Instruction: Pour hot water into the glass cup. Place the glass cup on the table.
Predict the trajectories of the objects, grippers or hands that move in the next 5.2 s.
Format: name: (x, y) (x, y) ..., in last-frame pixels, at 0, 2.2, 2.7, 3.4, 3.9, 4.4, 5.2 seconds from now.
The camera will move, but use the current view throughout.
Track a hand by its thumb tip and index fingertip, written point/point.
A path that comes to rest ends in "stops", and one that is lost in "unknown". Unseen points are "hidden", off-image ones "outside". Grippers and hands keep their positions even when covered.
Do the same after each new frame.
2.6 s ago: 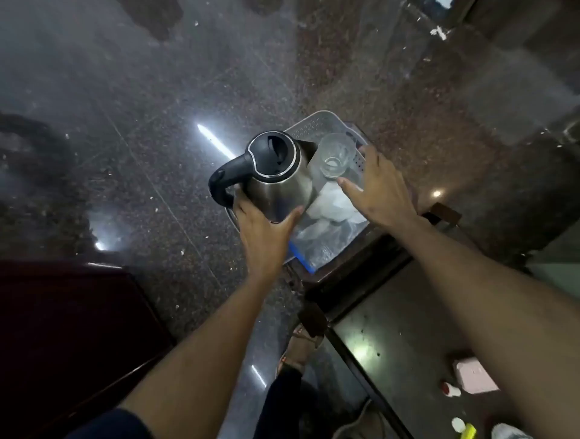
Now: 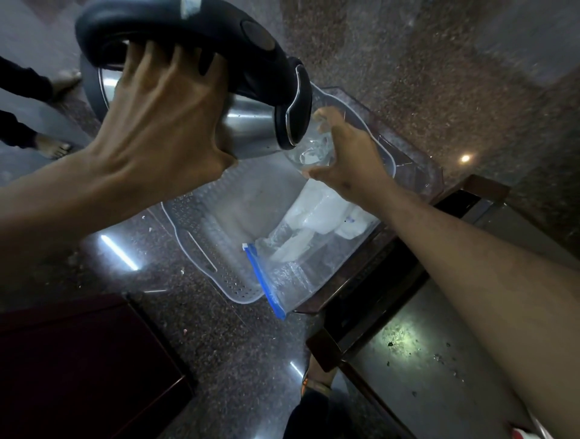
steel electric kettle: hidden hidden hidden (230, 161) (223, 176) stops
clear glass cup: (313, 147) (314, 148) (308, 144) (308, 145) (308, 144) (323, 129) outside
right hand: (308, 172)/(319, 119) (304, 173)/(318, 119) (305, 174)/(319, 117) (304, 175)/(317, 122) (302, 176)/(317, 116) (312, 162)/(335, 97) outside

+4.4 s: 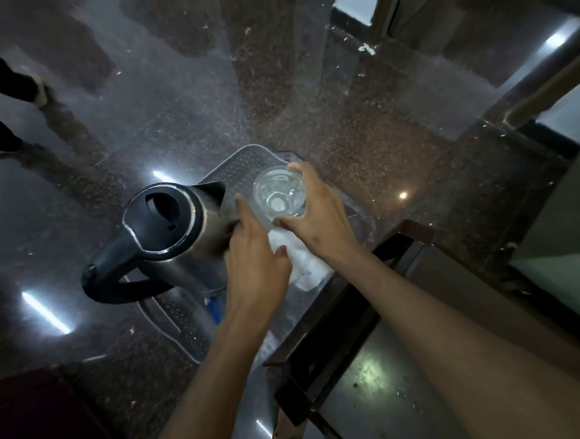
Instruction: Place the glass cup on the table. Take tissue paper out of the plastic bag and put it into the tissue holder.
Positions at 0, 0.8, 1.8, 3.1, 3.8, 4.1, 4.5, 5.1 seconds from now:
clear glass cup: (279, 193) (514, 243) (544, 373) hidden hidden (570, 392) stops
clear plastic bag with blue zipper: (297, 281) (297, 281) hidden (278, 283) (320, 253) (443, 284) (500, 323) (527, 346)
bunch of white tissues: (302, 261) (302, 261) hidden (281, 260) (317, 230) (434, 258) (491, 303) (507, 312)
left hand: (277, 242)/(241, 191) outside outside (287, 295)/(266, 261) (348, 298)/(327, 259) (415, 340)/(410, 296) (471, 333)/(468, 333) (535, 327)/(507, 304)
right hand: (272, 221)/(288, 168) outside outside (292, 272)/(293, 243) (356, 237)/(340, 231) (483, 248)/(461, 243) (562, 285)/(547, 258) (576, 387)/(569, 369)

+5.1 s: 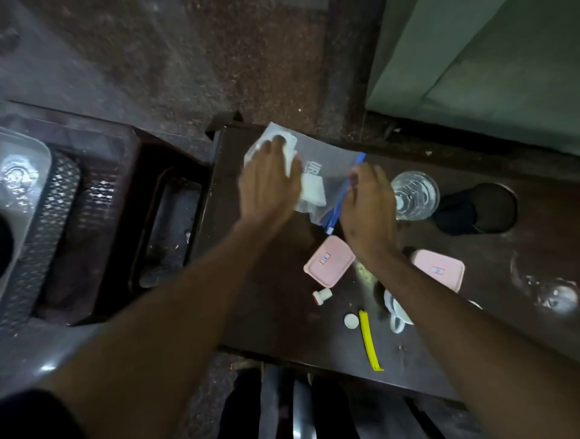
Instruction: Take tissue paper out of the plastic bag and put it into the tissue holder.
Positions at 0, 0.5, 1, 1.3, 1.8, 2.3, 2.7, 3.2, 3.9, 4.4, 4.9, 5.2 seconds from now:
clear plastic bag with blue zipper: (308, 177) (296, 175) (297, 176) (293, 174) (289, 175) (288, 177) (276, 177) (269, 179) (264, 179) (278, 180) (274, 181) (274, 181)
bunch of white tissues: (281, 154) (271, 174) (271, 174) (271, 174) (271, 174) (271, 175) (291, 179) (282, 181) (296, 180) (385, 146) outside (568, 211)
left hand: (297, 155)/(281, 147) (273, 184)/(264, 148) (264, 177)/(252, 140) (239, 183)/(237, 141) (237, 178)/(234, 145) (238, 176)/(237, 151) (223, 175)/(223, 154) (224, 180)/(225, 160) (226, 180)/(219, 156) (271, 143)/(258, 113) (507, 126)/(528, 103) (510, 223)/(526, 204)
right hand: (354, 191)/(347, 177) (307, 199)/(305, 163) (338, 191)/(347, 176) (330, 194)/(312, 181) (307, 167)/(293, 167) (296, 163)/(292, 173) (305, 180)/(308, 175) (294, 167)/(296, 164) (310, 179)/(316, 170) (408, 153)/(406, 131) outside (576, 220)/outside

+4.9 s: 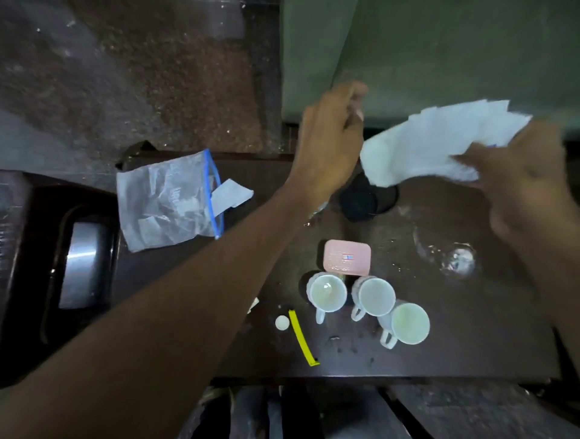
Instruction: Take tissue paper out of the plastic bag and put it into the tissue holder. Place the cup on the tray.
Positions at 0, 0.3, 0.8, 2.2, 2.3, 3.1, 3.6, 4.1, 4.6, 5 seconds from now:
clear plastic bag with blue zipper: (169, 201) (169, 201) (169, 201) (171, 200) (171, 199) (162, 201) (160, 230) (173, 225) (181, 221) (181, 221)
bunch of white tissues: (440, 140) (423, 182) (385, 179) (376, 191) stops
small white tissue piece: (230, 196) (230, 196) (230, 196) (227, 194) (228, 195) (192, 202) (179, 214) (198, 204) stops
left hand: (342, 118)/(356, 97) (378, 200)/(388, 181) (371, 197)/(372, 178) (126, 222)/(105, 203) (125, 223)/(112, 207) (124, 235)/(112, 212) (143, 268)/(99, 265) (175, 261)/(144, 234) (234, 294)/(205, 263) (280, 305)/(251, 269)
right hand: (454, 146)/(456, 136) (427, 187)/(435, 179) (385, 192)/(393, 191) (238, 208)/(236, 181) (240, 210)/(237, 178) (223, 212)/(213, 184) (211, 206)/(197, 169) (212, 217)/(184, 193) (280, 262)/(267, 232) (335, 300)/(328, 266)

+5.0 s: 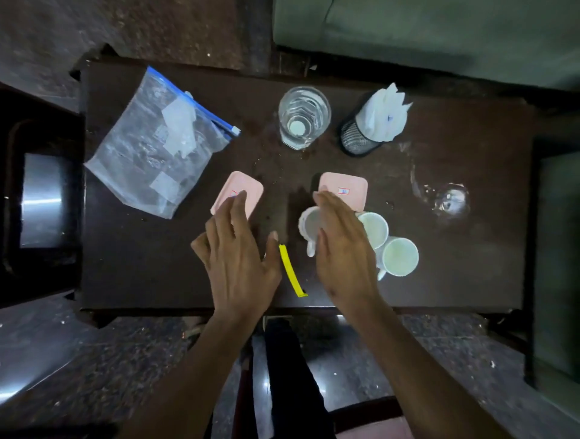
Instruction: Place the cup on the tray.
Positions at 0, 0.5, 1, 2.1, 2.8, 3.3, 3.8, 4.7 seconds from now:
white ceramic cup: (311, 224) (333, 228) (327, 227) outside outside outside stops
white ceramic cup: (372, 230) (372, 230) (362, 230) outside outside outside stops
left hand: (272, 235)/(242, 196) (327, 249)/(325, 207) (295, 251)/(331, 202) outside outside outside outside (362, 280)/(391, 232)
right hand: (330, 231)/(325, 197) (384, 265)/(391, 214) (357, 250)/(377, 214) outside outside outside (7, 69)/outside (411, 302)/(423, 254)

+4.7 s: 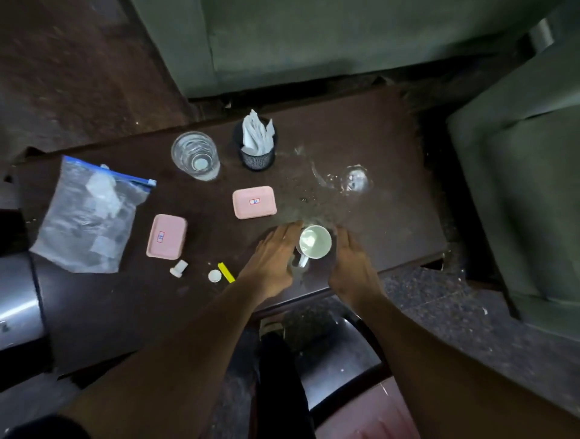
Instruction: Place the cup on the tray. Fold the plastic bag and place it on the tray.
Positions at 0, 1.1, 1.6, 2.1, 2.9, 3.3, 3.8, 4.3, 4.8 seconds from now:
clear plastic bag with blue zipper: (91, 215) (91, 215) (91, 215) (91, 215) (91, 215) (91, 215) (78, 246) (94, 237) (87, 235)
white ceramic cup: (314, 243) (235, 202) outside outside outside outside outside hidden hidden
left hand: (290, 269)/(301, 222) (225, 218)/(227, 175) outside outside outside outside (91, 282)/(73, 272) (83, 249)/(38, 245) (77, 247)/(29, 245)
right hand: (337, 274)/(334, 232) (234, 223)/(236, 197) outside outside outside (81, 230)/(63, 199) (102, 237)/(82, 215) (76, 237)/(41, 226) (62, 212)/(24, 193)

